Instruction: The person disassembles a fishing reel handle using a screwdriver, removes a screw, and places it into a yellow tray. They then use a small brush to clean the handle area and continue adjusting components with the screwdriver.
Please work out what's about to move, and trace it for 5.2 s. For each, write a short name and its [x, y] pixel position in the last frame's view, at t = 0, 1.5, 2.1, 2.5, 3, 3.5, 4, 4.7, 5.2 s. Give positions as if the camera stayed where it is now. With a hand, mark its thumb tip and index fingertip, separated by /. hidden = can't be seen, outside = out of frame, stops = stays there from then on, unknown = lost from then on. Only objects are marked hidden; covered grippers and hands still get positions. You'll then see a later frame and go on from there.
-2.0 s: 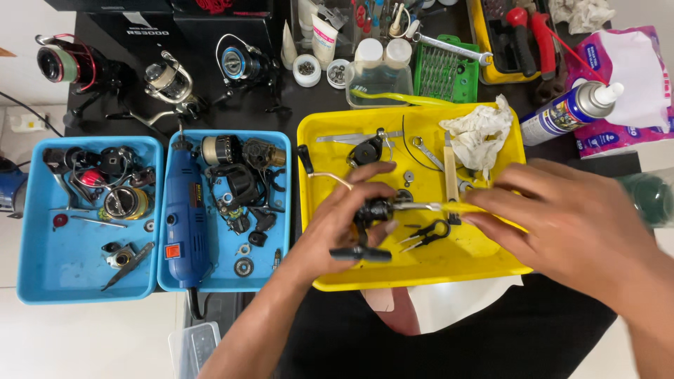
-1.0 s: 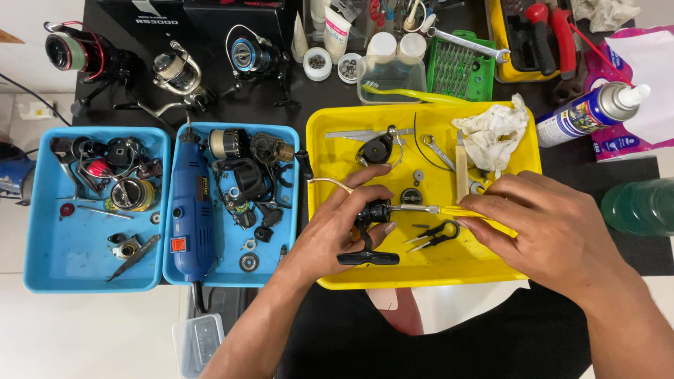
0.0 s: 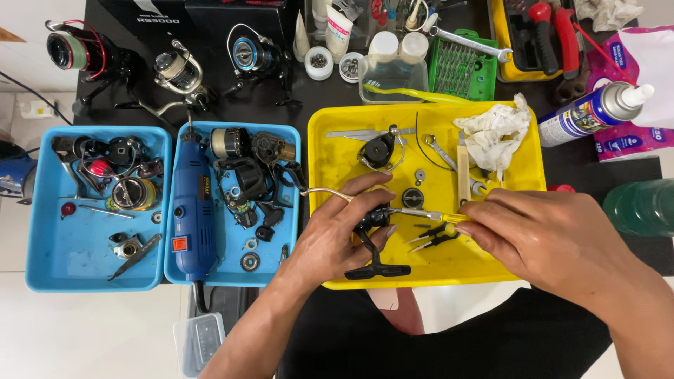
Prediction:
black fishing reel body with gold crank: [372, 221] [370, 236] [372, 246] [373, 247] [368, 248] [374, 252] stops
yellow-handled screwdriver: [457, 218] [455, 231] [459, 238] [457, 239] [453, 251] [453, 259] [452, 254] stops
left hand: [389, 227]/[390, 197] [387, 239]/[387, 216] [391, 253]/[393, 223] [391, 257]/[393, 227] [389, 257]/[392, 228] [399, 263]/[404, 241] [402, 257]/[405, 238] [400, 258]/[403, 238] [402, 258]/[403, 231]
right hand: [467, 232]/[467, 215] [470, 252]/[466, 229] [465, 253]/[488, 231] [470, 256]/[472, 231] [490, 258]/[466, 243] [476, 263]/[481, 251] [476, 262]/[473, 246] [487, 261]/[482, 248] [495, 258]/[484, 253]

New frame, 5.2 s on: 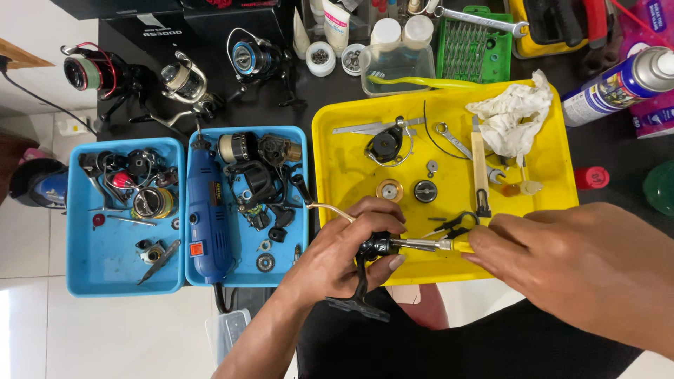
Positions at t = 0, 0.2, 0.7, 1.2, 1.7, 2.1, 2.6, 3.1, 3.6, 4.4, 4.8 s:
black fishing reel body with gold crank: [374, 246] [376, 245] [377, 245] [378, 252] [376, 253] [372, 262] [372, 265] [363, 251] [355, 245] [349, 247] [343, 249]
yellow-handled screwdriver: [460, 245] [461, 244] [460, 244] [462, 252] [462, 251] [461, 259] [460, 269] [445, 249] [436, 243] [434, 245] [431, 258]
left hand: [401, 256]/[401, 228] [400, 255]/[400, 230] [401, 252]/[405, 223] [399, 260]/[396, 235] [402, 267]/[394, 234] [395, 277]/[394, 248] [396, 273]/[392, 251] [387, 264]/[382, 240] [378, 257]/[374, 235] [375, 257]/[368, 235] [370, 262]/[365, 240]
right hand: [507, 250]/[495, 246] [476, 263]/[502, 253] [475, 266]/[497, 253] [470, 263]/[472, 250] [511, 261]/[467, 241] [492, 275]/[479, 260] [455, 284]/[457, 286] [480, 252]/[448, 236] [473, 249]/[436, 235] [459, 250]/[427, 234] [476, 277]/[435, 251]

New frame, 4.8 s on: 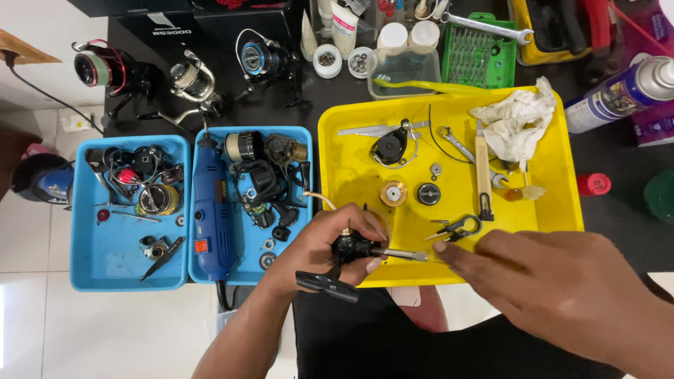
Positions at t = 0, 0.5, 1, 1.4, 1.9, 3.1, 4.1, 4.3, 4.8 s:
black fishing reel body with gold crank: [351, 247] [338, 246] [357, 224] [356, 225] [360, 244] [369, 253] [360, 259] [360, 265] [354, 275]
yellow-handled screwdriver: [437, 258] [455, 270] [463, 246] [462, 244] [504, 271] [464, 259] [445, 265] [445, 270] [435, 276]
left hand: [378, 261]/[373, 239] [345, 258]/[359, 239] [357, 229]/[375, 208] [354, 219]/[372, 206] [369, 257]/[385, 238] [389, 272]/[400, 249] [381, 267]/[383, 250] [374, 275]/[381, 262] [367, 280]/[379, 267]
right hand: [481, 277]/[442, 251] [495, 291]/[475, 255] [511, 277]/[480, 231] [507, 266]/[483, 225] [551, 289]/[514, 247] [518, 276]/[474, 248] [467, 281]/[443, 254] [459, 292]/[439, 266] [441, 289]/[424, 268]

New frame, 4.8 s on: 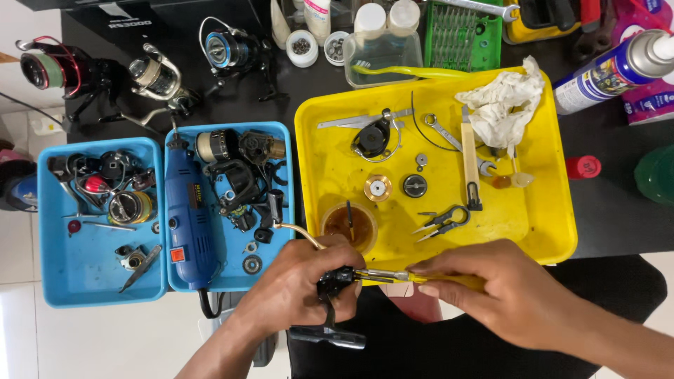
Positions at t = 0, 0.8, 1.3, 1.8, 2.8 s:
black fishing reel body with gold crank: [335, 281] [330, 266] [335, 266] stops
left hand: [349, 285]/[360, 272] [356, 257]/[363, 259] [360, 270]/[362, 264] [364, 270]/[366, 263] [358, 268]/[365, 263]
right hand: [426, 291]/[409, 270] [413, 278]/[405, 278] [437, 277]/[410, 255] [427, 281]/[419, 261] [422, 285]/[413, 261]

